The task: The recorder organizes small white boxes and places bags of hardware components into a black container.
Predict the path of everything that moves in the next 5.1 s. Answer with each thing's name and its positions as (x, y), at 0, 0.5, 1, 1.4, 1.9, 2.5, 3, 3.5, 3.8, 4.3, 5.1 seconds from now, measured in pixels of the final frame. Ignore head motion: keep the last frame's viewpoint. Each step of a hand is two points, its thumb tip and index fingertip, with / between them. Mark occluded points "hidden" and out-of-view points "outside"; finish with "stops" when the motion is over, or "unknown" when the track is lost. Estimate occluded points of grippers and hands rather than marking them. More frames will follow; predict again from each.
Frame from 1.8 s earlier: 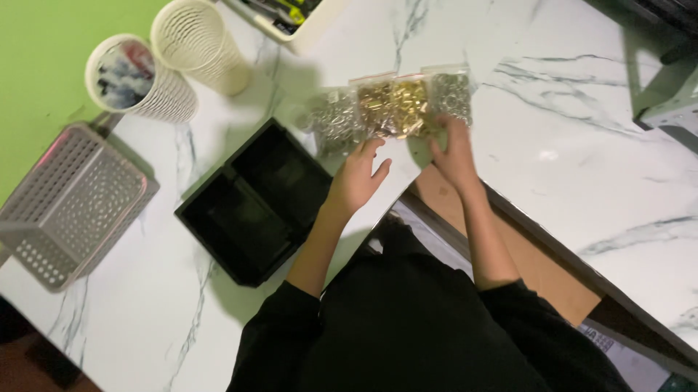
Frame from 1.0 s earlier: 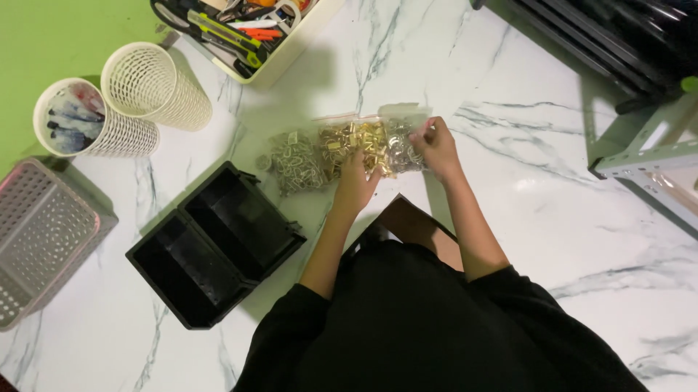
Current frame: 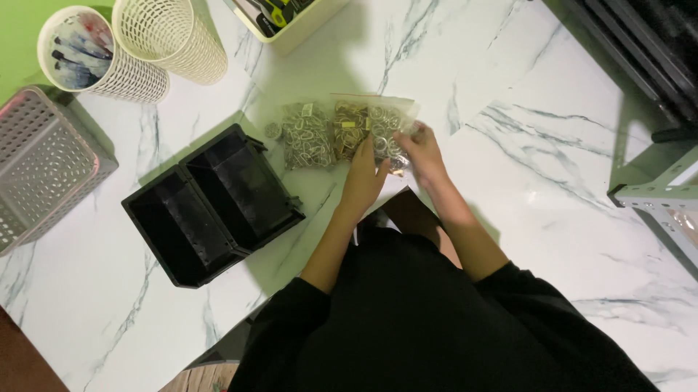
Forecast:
bag of silver rings: (390, 133) (381, 146) (251, 191) (195, 200) (205, 197) (199, 201) (207, 198) (192, 209) (192, 209) (192, 209) hidden
bag of bright gold hardware: (376, 147) (377, 151) (278, 180) hidden hidden hidden hidden hidden hidden hidden hidden
bag of silver D-rings: (308, 134) (308, 134) (308, 134) (308, 134) (308, 134) (308, 134) (308, 134) (293, 144) (298, 139) (246, 187) (216, 203)
left hand: (389, 162)/(369, 134) (372, 169)/(357, 148) (263, 192)/(241, 178) (215, 193)/(196, 201) (226, 182)/(202, 178) (222, 205)/(180, 183) (244, 194)/(202, 178) (232, 207)/(221, 193) (230, 208)/(230, 195) (222, 211)/(213, 195) (221, 202)/(189, 188)
right hand: (395, 135)/(408, 125) (390, 143)/(396, 127) (270, 179)/(267, 151) (226, 216)/(201, 176) (232, 219)/(204, 187) (234, 217)/(207, 186) (263, 187)/(238, 162) (277, 178)/(259, 142) (281, 163)/(274, 136) (246, 224)/(222, 199) (246, 233)/(213, 207)

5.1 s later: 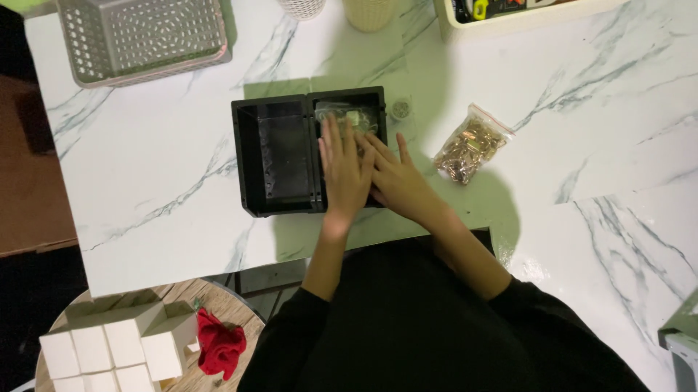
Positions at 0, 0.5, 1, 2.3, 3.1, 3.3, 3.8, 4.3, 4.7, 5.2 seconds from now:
black two-compartment bin: (311, 151) (311, 151) (311, 151) (311, 151) (311, 151) (311, 151) (311, 151) (311, 151) (307, 149) (239, 197)
bag of copper-gold buckles: (471, 146) (471, 146) (496, 141) (345, 130) (348, 131) (348, 131) (348, 131) (348, 131) (342, 138) (271, 180)
small round clear container: (400, 109) (400, 109) (400, 109) (400, 109) (381, 149) (377, 159) (365, 185) (363, 182) (361, 188) (301, 220)
left hand: (371, 147)/(347, 117) (381, 149)/(351, 120) (472, 177)/(452, 142) (375, 170)/(368, 131) (346, 193)/(344, 170) (352, 199)/(351, 179) (361, 201)/(358, 178) (316, 187)/(306, 167) (254, 206)/(236, 193) (192, 256)/(182, 250)
right hand: (368, 186)/(357, 146) (428, 172)/(431, 143) (472, 172)/(479, 150) (398, 127)/(387, 88) (366, 201)/(355, 185) (372, 198)/(361, 186) (368, 189)/(367, 181) (379, 171)/(390, 141) (375, 178)/(373, 153) (314, 208)/(310, 179)

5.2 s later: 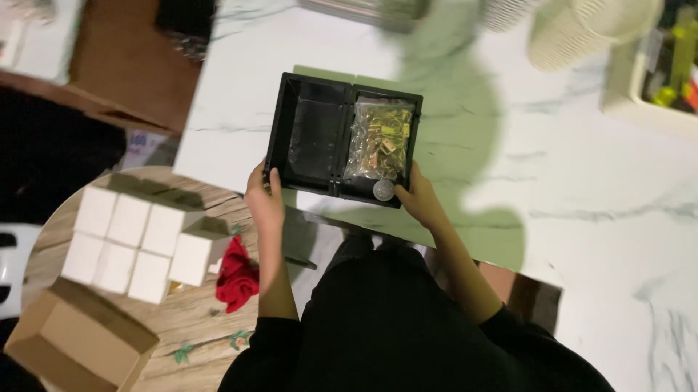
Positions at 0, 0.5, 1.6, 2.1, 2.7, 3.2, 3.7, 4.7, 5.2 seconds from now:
black two-compartment bin: (344, 139) (273, 155) (105, 360) (123, 342) (124, 329) (121, 354) (121, 354) hidden hidden
bag of copper-gold buckles: (380, 139) (310, 143) (117, 325) (129, 314) (129, 305) (123, 328) (123, 328) hidden hidden
small round clear container: (384, 189) (333, 189) (170, 323) (167, 309) (163, 302) (147, 328) (147, 328) hidden hidden
left hand: (273, 170)/(265, 160) (223, 203)/(212, 194) outside (152, 387)/outside (143, 366)/(120, 383) (151, 338)/(134, 336) (185, 288)/(176, 276) (414, 295)/(424, 290) (430, 235)/(440, 229)
right hand: (398, 186)/(407, 157) (351, 180)/(345, 152) (180, 308)/(158, 297) (177, 295)/(164, 288) (183, 281)/(167, 272) (194, 286)/(169, 267) (232, 274)/(214, 253) (440, 320)/(470, 299) (460, 271)/(494, 244)

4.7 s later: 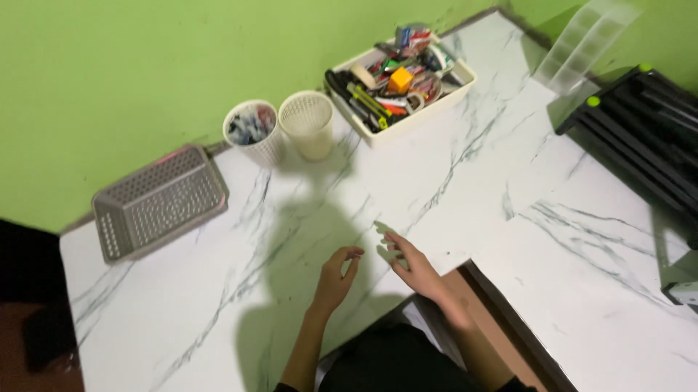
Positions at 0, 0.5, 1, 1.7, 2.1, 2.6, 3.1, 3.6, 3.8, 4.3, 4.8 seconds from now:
translucent plastic pen organizer: (583, 46) (583, 46) (583, 46) (583, 46) outside (531, 14) (474, 43) (368, 70) (329, 84) (265, 94) (203, 90)
left hand: (356, 259)/(359, 251) (327, 215)/(330, 208) (336, 186)/(339, 179) (456, 102)/(462, 93) (513, 28)/outside (506, 33)/(505, 19) (434, 76)/(429, 70) (341, 124)/(335, 119) (318, 145)/(310, 138) (283, 156)/(276, 143) (238, 143)/(220, 116)
right hand: (390, 263)/(388, 232) (367, 223)/(364, 191) (366, 188)/(362, 161) (476, 105)/(485, 76) (519, 39)/(537, 14) (519, 46)/(543, 26) (478, 81)/(476, 71) (384, 111)/(380, 105) (357, 124)/(353, 120) (325, 138)/(320, 130) (298, 150)/(292, 129)

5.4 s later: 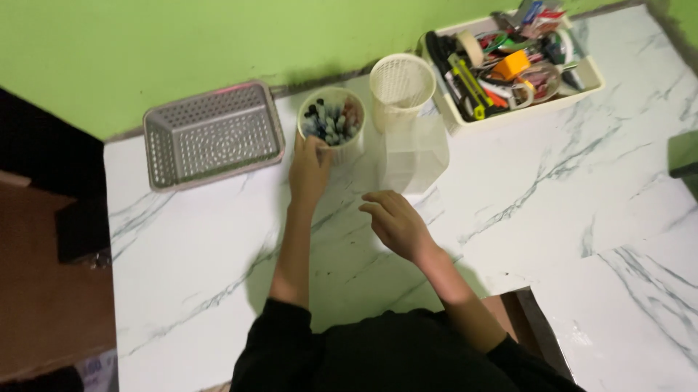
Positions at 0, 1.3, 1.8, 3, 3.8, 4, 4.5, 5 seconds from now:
white mesh cup of pens: (332, 123) (389, 243) (395, 241) (397, 241) (396, 234) stops
gray translucent pen: hidden hidden (399, 238) (391, 170) (391, 170) (391, 170) (391, 170) hidden
gray translucent pen: hidden hidden hidden hidden hidden hidden (394, 235) (391, 183)
left hand: (331, 150)/(322, 149) (364, 270)/(360, 259) (365, 264)/(363, 254) (370, 283)/(372, 225) (393, 273)/(372, 203) (395, 270)/(372, 201) (395, 273)/(367, 199) (394, 272)/(364, 198)
right hand: (376, 216)/(365, 206) (379, 251)/(384, 249) (398, 245)/(398, 234) (405, 223)/(406, 214) (401, 234)/(400, 222) (400, 239)/(393, 226) (399, 240)/(396, 226) (409, 220)/(406, 201)

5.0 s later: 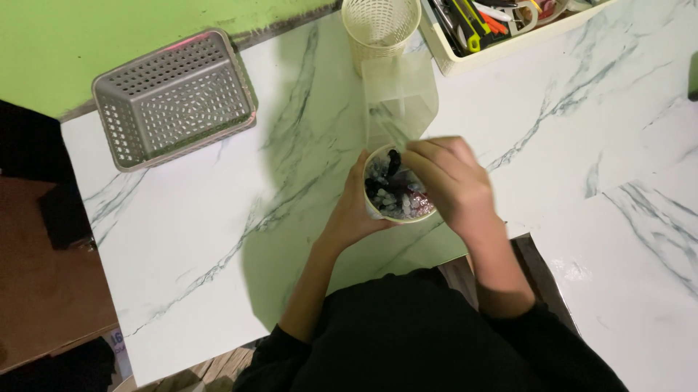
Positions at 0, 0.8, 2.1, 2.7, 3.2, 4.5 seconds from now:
gray translucent pen: hidden hidden (402, 175) (436, 165) (403, 126) hidden
right hand: (414, 171)/(410, 150) (426, 186)/(420, 170) (420, 183)/(408, 178) (479, 177)/(467, 162) (449, 173)/(426, 158) (387, 137)/(384, 113)

